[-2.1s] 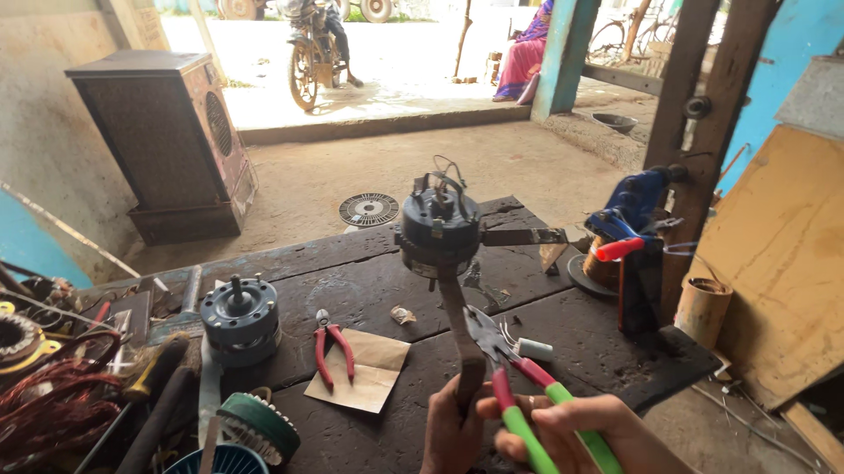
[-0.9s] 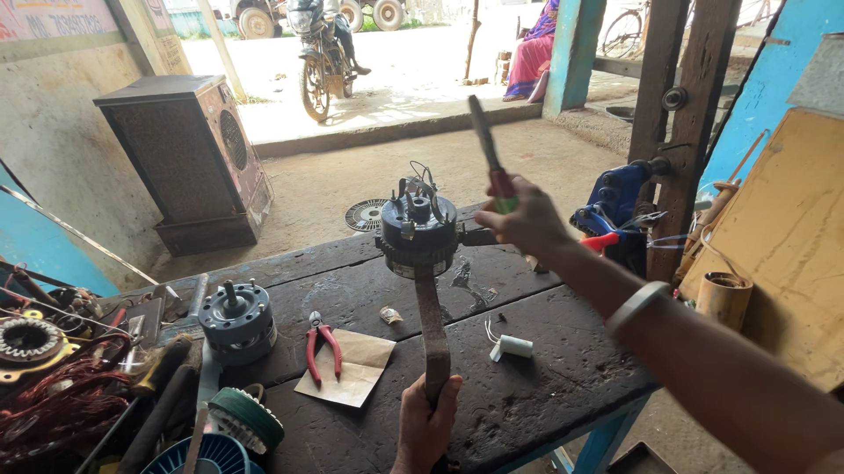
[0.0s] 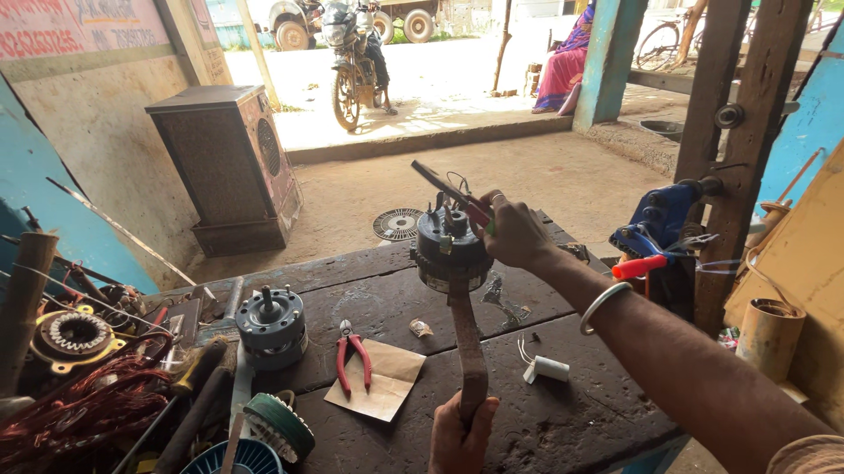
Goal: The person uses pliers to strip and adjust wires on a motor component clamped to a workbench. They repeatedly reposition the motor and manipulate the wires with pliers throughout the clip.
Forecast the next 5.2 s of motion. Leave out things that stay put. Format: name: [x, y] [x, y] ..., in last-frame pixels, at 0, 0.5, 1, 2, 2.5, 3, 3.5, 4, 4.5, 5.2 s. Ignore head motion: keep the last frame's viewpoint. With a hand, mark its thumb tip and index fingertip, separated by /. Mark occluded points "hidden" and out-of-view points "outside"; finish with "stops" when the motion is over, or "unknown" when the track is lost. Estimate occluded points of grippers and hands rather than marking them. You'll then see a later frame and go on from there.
pliers with green and red handles: [471, 207] [531, 234] [601, 358] [621, 368] [621, 368] [621, 368] [621, 368] [621, 368] [609, 381] [618, 400]
dark motor with metal bracket legs and wires: [452, 249] [456, 248] [454, 249] [451, 247] [447, 256] [435, 260] [408, 283] [419, 281] [423, 278] [431, 277]
left hand: [493, 397]/[489, 415] [495, 398]/[488, 418] [493, 397]/[487, 418] [470, 416]/[473, 402] [393, 206]/[407, 218] [410, 207]/[427, 223] [370, 246]/[376, 251] [431, 263]/[371, 249] [451, 246]/[392, 245] [458, 239]/[404, 226]
right hand: [480, 229]/[479, 206] [515, 262]/[522, 250] [596, 389]/[619, 354] [453, 342]/[469, 320] [447, 366]/[449, 357] [444, 384]/[451, 362] [532, 372]/[512, 361] [558, 335]/[525, 335] [612, 416]/[614, 364] [648, 436]/[613, 418]

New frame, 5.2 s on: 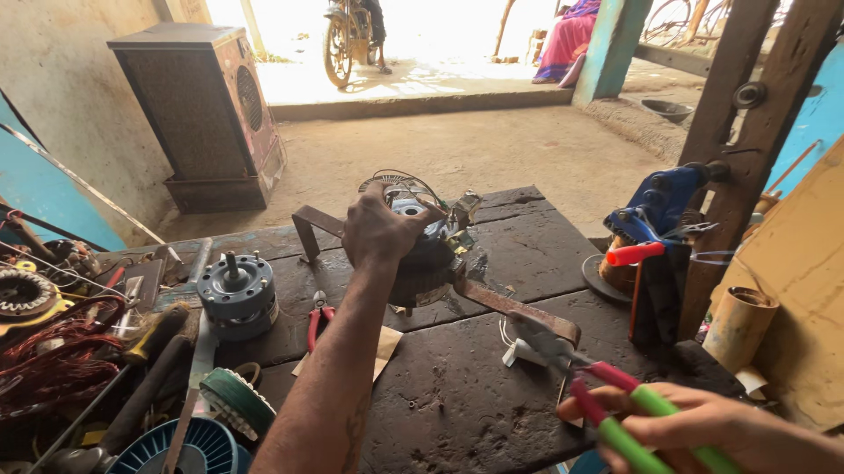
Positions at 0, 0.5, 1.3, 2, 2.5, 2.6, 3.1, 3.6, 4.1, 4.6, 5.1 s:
pliers with green and red handles: [600, 391] [570, 298] [544, 298] [537, 308] [537, 314] [537, 316] [521, 304] [538, 309] [531, 313] [529, 324] [535, 313]
left hand: [445, 211]/[387, 194] [445, 211]/[392, 196] [437, 210]/[394, 197] [439, 211]/[392, 198] [434, 215]/[374, 193] [487, 284]/[450, 247] [572, 380]/[576, 286] [588, 365]/[584, 314] [574, 369]/[583, 311] [550, 360]/[563, 304] [589, 319]/[578, 286]
right hand: [626, 429]/[591, 405] [586, 317]/[573, 291] [583, 311]/[575, 265] [575, 346]/[576, 287] [581, 350]/[573, 304] [577, 353]/[572, 305] [575, 366]/[588, 301] [609, 372]/[611, 333] [585, 375]/[604, 324] [569, 373]/[599, 324] [586, 335]/[613, 306]

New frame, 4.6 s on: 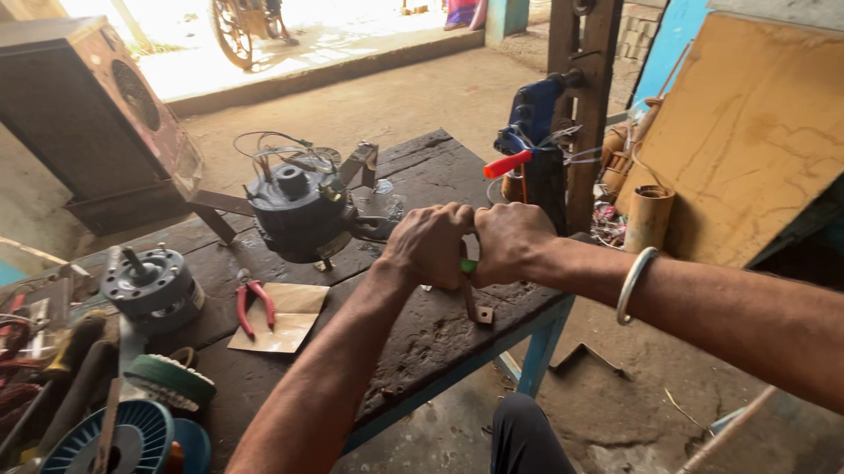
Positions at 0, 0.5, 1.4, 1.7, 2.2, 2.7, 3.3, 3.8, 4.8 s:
pliers with green and red handles: [422, 245] [427, 233] [432, 240] [434, 241] [436, 240] [436, 241] [430, 236] [430, 241] [434, 233]
left hand: [460, 276]/[463, 225] [483, 232]/[468, 204] [467, 271]/[464, 231] [468, 269]/[471, 224] [473, 256]/[473, 219] [480, 264]/[471, 213] [477, 289]/[464, 249] [466, 266]/[460, 232] [473, 251]/[463, 214]
right hand: [474, 282]/[496, 235] [483, 246]/[501, 216] [487, 263]/[493, 221] [488, 264]/[492, 222] [481, 257]/[485, 217] [496, 268]/[490, 205] [477, 278]/[490, 242] [491, 261]/[495, 233] [493, 254]/[500, 214]

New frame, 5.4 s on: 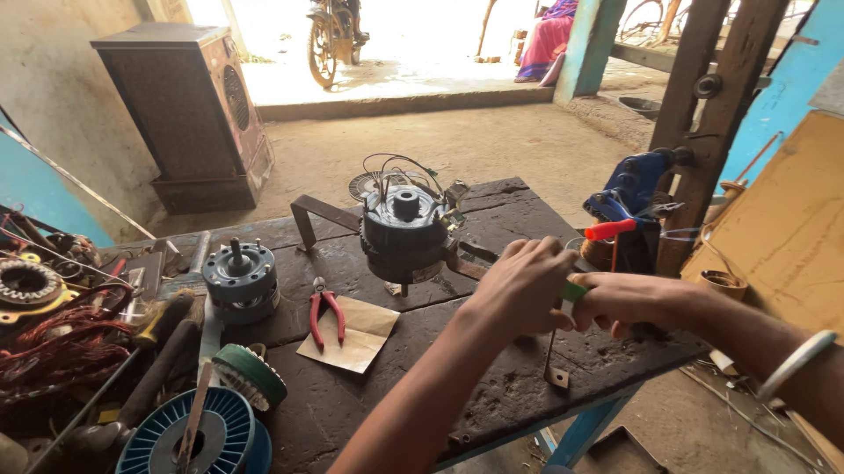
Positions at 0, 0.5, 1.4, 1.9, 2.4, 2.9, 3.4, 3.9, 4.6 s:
pliers with green and red handles: [527, 274] [565, 347] [469, 349] [605, 350] [531, 363] [490, 357] [470, 360] [438, 325] [428, 295]
left hand: [572, 325]/[567, 276] [424, 215]/[384, 173] [431, 198]/[396, 188] [394, 210]/[367, 178] [435, 199]/[394, 174] [443, 193]/[399, 191] [444, 191]/[400, 190] [440, 191]/[396, 193] [431, 194]/[390, 195]
right hand: [577, 325]/[571, 309] [570, 421]/[538, 381] [478, 420]/[434, 371] [559, 352]/[591, 331] [516, 391]/[495, 379] [541, 353]/[468, 381] [479, 382]/[440, 371] [444, 384]/[398, 322] [440, 307]/[403, 283]

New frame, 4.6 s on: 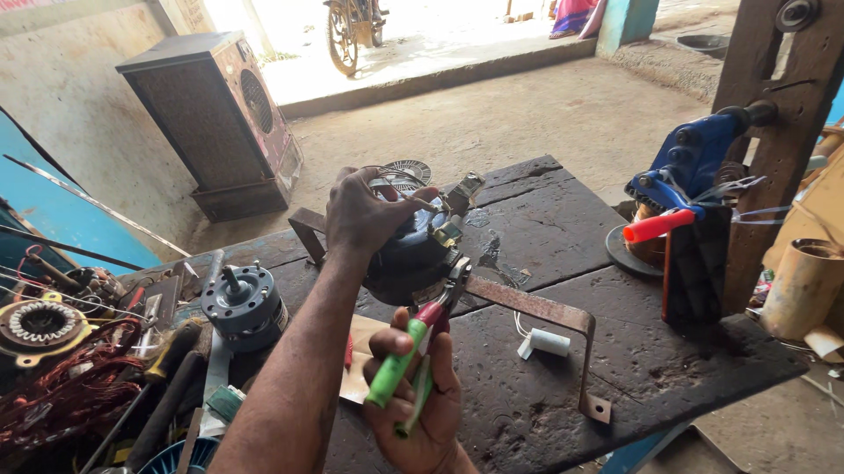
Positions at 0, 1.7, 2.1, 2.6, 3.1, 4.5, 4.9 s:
pliers with green and red handles: [429, 324] [537, 396] [540, 373] [541, 341] [539, 331] [541, 336] [548, 335]
right hand: [444, 336]/[397, 313] [551, 465]/[520, 436] [573, 416]/[552, 420] [553, 352]/[550, 380] [565, 339]/[548, 378] [567, 358]/[560, 397] [588, 378]/[576, 396]

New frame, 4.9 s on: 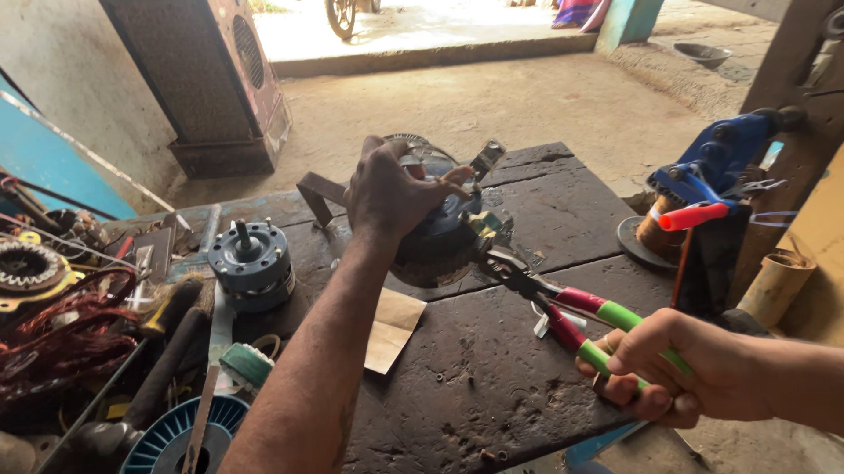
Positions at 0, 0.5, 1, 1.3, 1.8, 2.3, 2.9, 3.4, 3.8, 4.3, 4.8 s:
pliers with green and red handles: [571, 315] [573, 310] [595, 334] [617, 321] [599, 264] [591, 261] [584, 266] stops
left hand: [470, 176]/[417, 169] [474, 170]/[421, 156] [480, 166]/[429, 158] stops
right hand: [611, 357]/[594, 374] [604, 377]/[613, 365] [629, 389]/[601, 391] [641, 363]/[637, 358] [624, 289]/[643, 300] [614, 284]/[621, 280] [603, 306]/[602, 285] [583, 314]/[593, 281] [589, 313]/[615, 259] [587, 314]/[618, 259] [578, 318]/[610, 261]

